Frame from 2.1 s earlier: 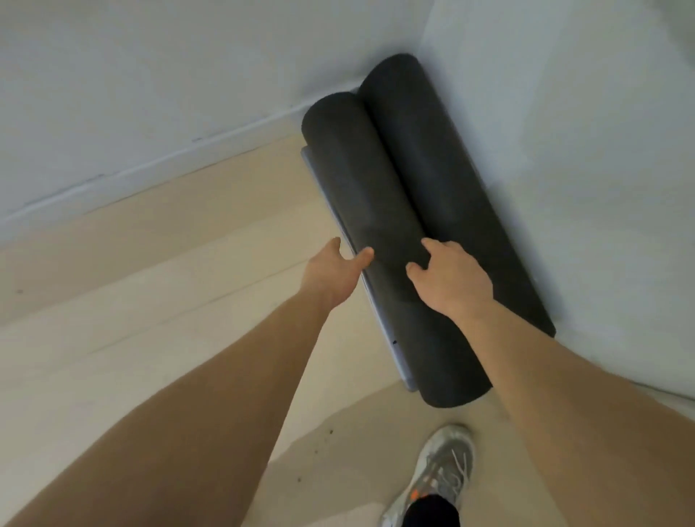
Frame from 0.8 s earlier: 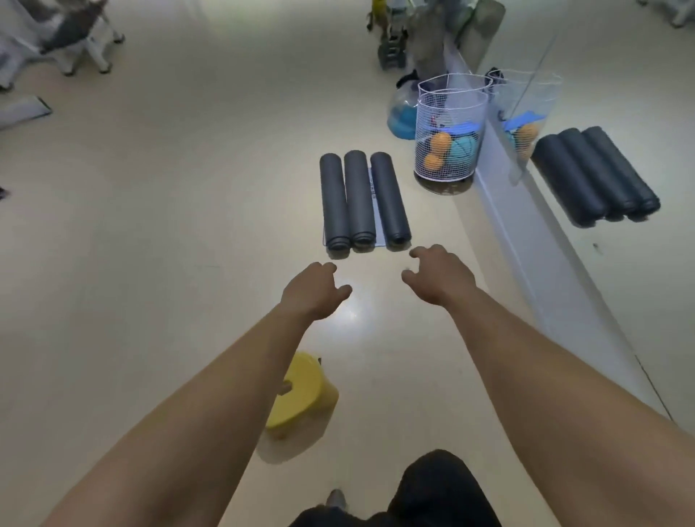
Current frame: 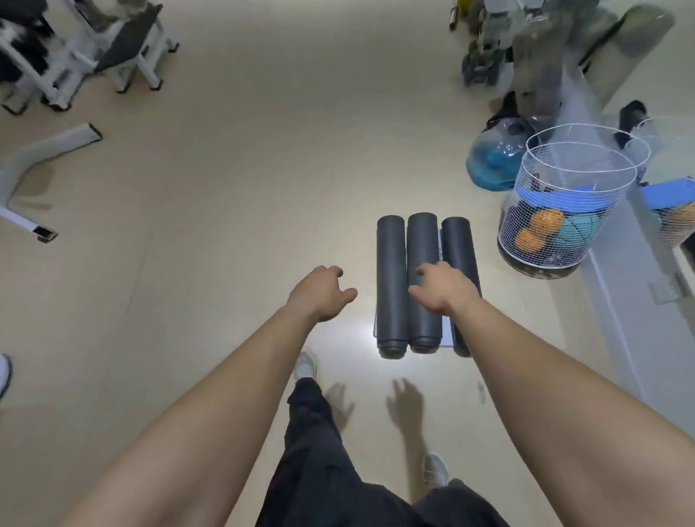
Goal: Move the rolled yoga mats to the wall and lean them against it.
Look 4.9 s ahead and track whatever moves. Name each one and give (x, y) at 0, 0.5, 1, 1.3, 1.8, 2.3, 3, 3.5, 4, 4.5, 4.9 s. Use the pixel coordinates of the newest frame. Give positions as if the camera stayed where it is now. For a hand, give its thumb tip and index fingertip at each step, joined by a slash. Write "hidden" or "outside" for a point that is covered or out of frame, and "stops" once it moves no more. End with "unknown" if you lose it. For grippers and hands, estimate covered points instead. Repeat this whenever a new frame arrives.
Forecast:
rolled dark gray yoga mat: (392, 285) (392, 285) (392, 285) (393, 283) (394, 282) (393, 274) (382, 260) (360, 239) (357, 188) (427, 335) outside
left hand: (351, 287)/(337, 268) (376, 232)/(376, 224) (388, 256)/(395, 247) (388, 241)/(395, 230) (391, 230)/(388, 218) (393, 239)/(396, 214) (378, 249)/(370, 241) (364, 233)/(361, 230) (357, 179)/(361, 177) (437, 334)/(452, 318) outside
right hand: (414, 286)/(419, 274) (396, 262)/(408, 268) (387, 308)/(395, 322) (386, 322)/(389, 339) (395, 327)/(394, 352) (388, 308)/(395, 341) (364, 269)/(389, 277) (344, 237)/(365, 246) (329, 178)/(361, 197) (389, 307)/(423, 358) outside

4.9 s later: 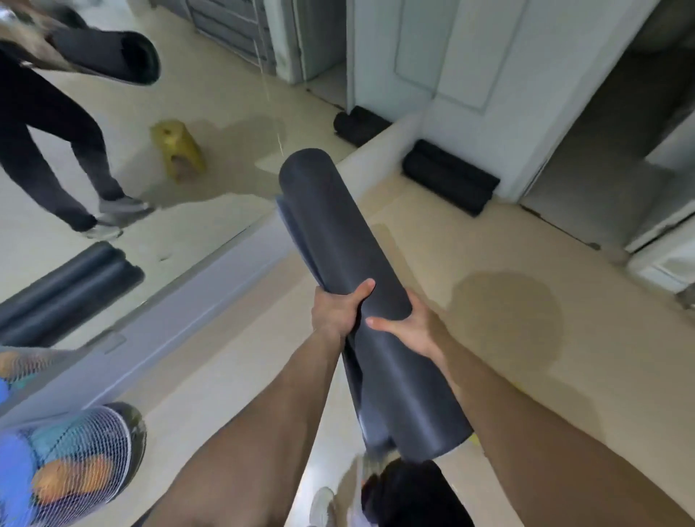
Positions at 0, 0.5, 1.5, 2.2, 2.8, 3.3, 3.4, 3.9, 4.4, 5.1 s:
rolled dark gray yoga mat: (369, 304) (465, 157) (435, 195) (430, 189) stops
left hand: (374, 278)/(347, 286) (475, 128)/(443, 148) (439, 191)/(429, 198) (439, 172)/(424, 177) (439, 158)/(420, 172) (429, 298)/(416, 326) (412, 331)/(401, 363) (316, 525)/outside outside outside
right hand: (367, 320)/(389, 286) (467, 148)/(480, 150) (441, 197)/(444, 191) (450, 168)/(445, 161) (441, 145)/(421, 146) (390, 255)/(361, 265) (367, 287)/(340, 298) (260, 464)/(236, 475) outside outside/(254, 500)

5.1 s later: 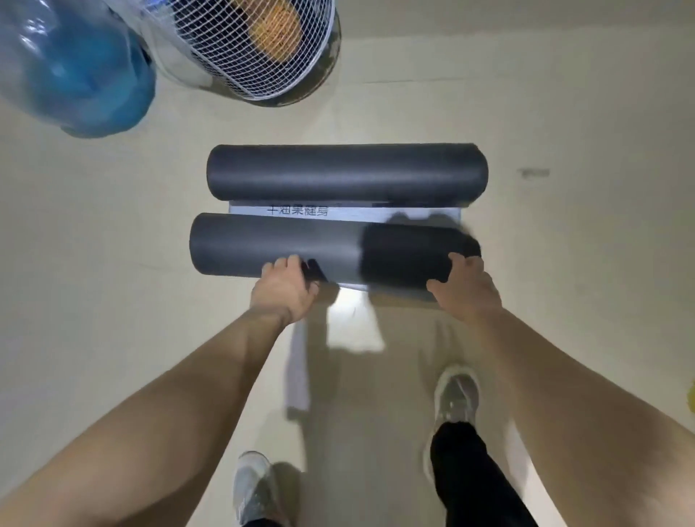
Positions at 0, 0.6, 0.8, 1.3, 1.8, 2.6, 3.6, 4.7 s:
rolled dark gray yoga mat: (337, 252) (336, 251) (336, 251) (324, 253) (329, 248) (261, 331) hidden outside
left hand: (314, 280)/(296, 266) (235, 251)/(195, 250) (234, 251)/(198, 249) (246, 255)/(186, 242) (260, 266)/(230, 280) (256, 321)/(244, 325) unknown
right hand: (432, 281)/(454, 253) (436, 274)/(469, 274) (425, 275)/(482, 272) (405, 284)/(453, 279) (353, 291)/(346, 222) (252, 371)/(285, 314) unknown

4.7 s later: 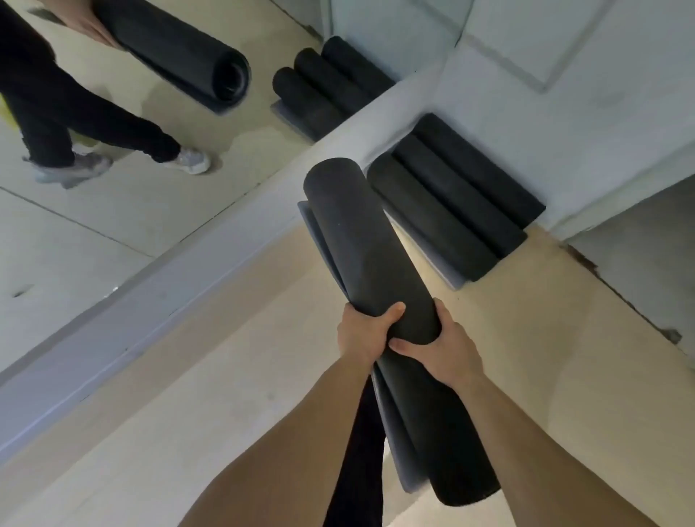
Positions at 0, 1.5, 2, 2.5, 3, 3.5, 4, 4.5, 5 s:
rolled dark gray yoga mat: (395, 329) (401, 242) stops
left hand: (405, 301)/(371, 303) (369, 260)/(340, 269) outside unknown
right hand: (385, 336)/(432, 297) (384, 243)/(375, 221) outside unknown

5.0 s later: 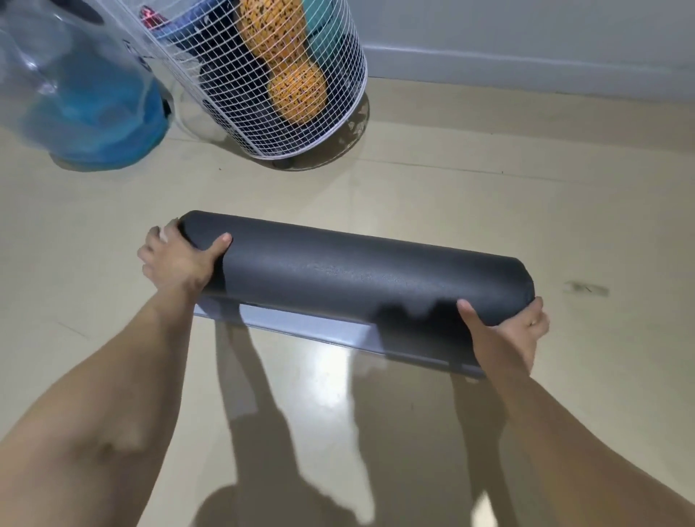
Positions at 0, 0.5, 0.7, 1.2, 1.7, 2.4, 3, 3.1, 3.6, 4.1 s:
rolled dark gray yoga mat: (356, 276) (352, 271) (356, 272) (349, 310) (390, 337) hidden hidden hidden outside outside
left hand: (227, 235)/(175, 225) (241, 241)/(173, 231) (240, 239)/(162, 239) (284, 300)/(264, 335) (487, 330)/(330, 322) unknown
right hand: (463, 301)/(534, 298) (431, 326)/(516, 285) (378, 302)/(407, 236) (330, 326)/(353, 286) (478, 526)/(541, 324) unknown

